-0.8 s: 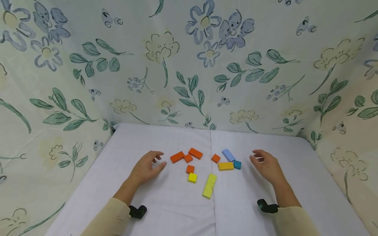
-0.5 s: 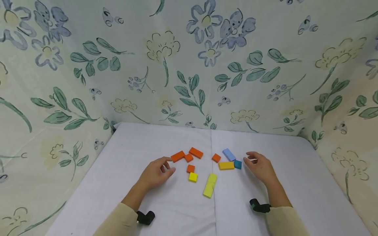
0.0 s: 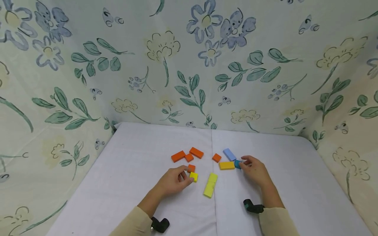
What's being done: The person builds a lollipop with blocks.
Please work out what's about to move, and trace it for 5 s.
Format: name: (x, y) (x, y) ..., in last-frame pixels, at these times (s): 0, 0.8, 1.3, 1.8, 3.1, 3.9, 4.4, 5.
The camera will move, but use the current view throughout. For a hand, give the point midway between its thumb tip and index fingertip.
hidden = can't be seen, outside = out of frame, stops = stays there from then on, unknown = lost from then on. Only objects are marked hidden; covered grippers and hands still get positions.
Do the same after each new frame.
teal square block: (238, 164) (238, 164) (238, 164) (238, 164) (236, 158) (219, 161) (207, 164) (205, 169)
left hand: (196, 177) (215, 187) (213, 189) (211, 190) stops
right hand: (244, 162) (243, 165) (243, 165) (243, 165) (240, 160) (222, 163) (210, 166) (208, 171)

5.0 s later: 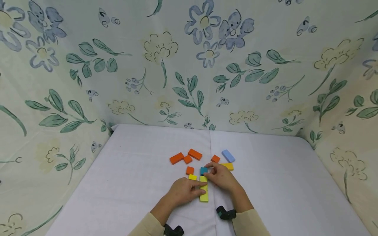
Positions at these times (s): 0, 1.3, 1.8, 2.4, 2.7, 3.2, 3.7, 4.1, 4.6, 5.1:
golden yellow rectangular block: (228, 167) (228, 167) (228, 167) (226, 167) (225, 168) (224, 169) (219, 167) (208, 165) (204, 165) (204, 166)
right hand: (207, 172) (207, 173) (219, 165) (235, 168) (234, 170) (232, 172) (226, 170) (216, 168) (212, 167) (212, 167)

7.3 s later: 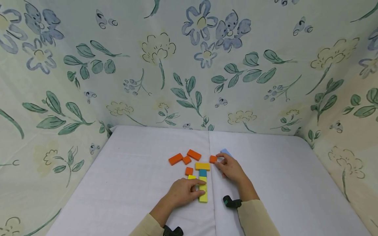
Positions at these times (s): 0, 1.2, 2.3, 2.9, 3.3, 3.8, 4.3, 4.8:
orange square block: (213, 159) (203, 158) (199, 159) stops
orange square block: (187, 160) (187, 160) (187, 160) (187, 160) (187, 160) (187, 160) (187, 158) (207, 154)
right hand: (219, 161) (209, 159) (204, 159) (204, 159) (203, 157) (190, 160) (190, 159) (209, 155)

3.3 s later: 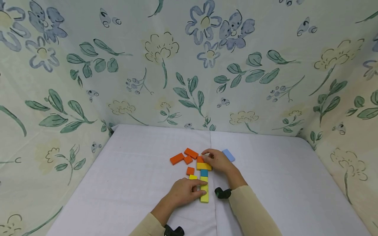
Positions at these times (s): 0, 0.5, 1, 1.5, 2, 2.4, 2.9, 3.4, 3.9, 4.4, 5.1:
orange square block: (188, 160) (188, 160) (189, 158) (208, 154) (209, 157) (208, 159) stops
light blue rectangular block: (229, 155) (229, 155) (229, 155) (229, 155) (229, 155) (229, 155) (229, 155) (229, 155) (229, 155) (226, 157) (216, 156)
right hand: (204, 158) (192, 160) (192, 159) (211, 155) (213, 157) (212, 159) (211, 160) (215, 155) (234, 151) (231, 156) (220, 157)

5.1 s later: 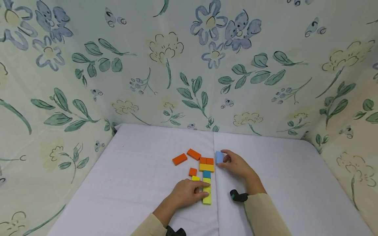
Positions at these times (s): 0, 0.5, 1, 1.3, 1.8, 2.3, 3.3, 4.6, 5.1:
orange rectangular block: (180, 159) (180, 159) (180, 159) (180, 159) (180, 159) (180, 159) (186, 162) (196, 158) (197, 158)
left hand: (213, 192) (213, 192) (213, 192) (213, 192) (213, 192) (207, 182) (188, 162) (198, 157) (199, 158)

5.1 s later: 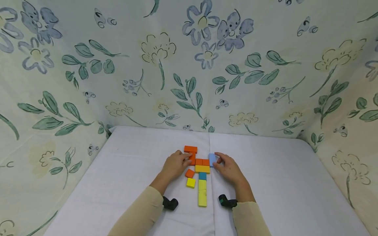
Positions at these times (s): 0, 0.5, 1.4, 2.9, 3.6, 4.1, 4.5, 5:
bright yellow square block: (191, 183) (191, 183) (192, 183) (189, 184) (192, 178) (202, 157) (206, 154) (206, 155)
left hand: (194, 159) (194, 159) (193, 185) (190, 186) (193, 180) (204, 158) (207, 153) (207, 155)

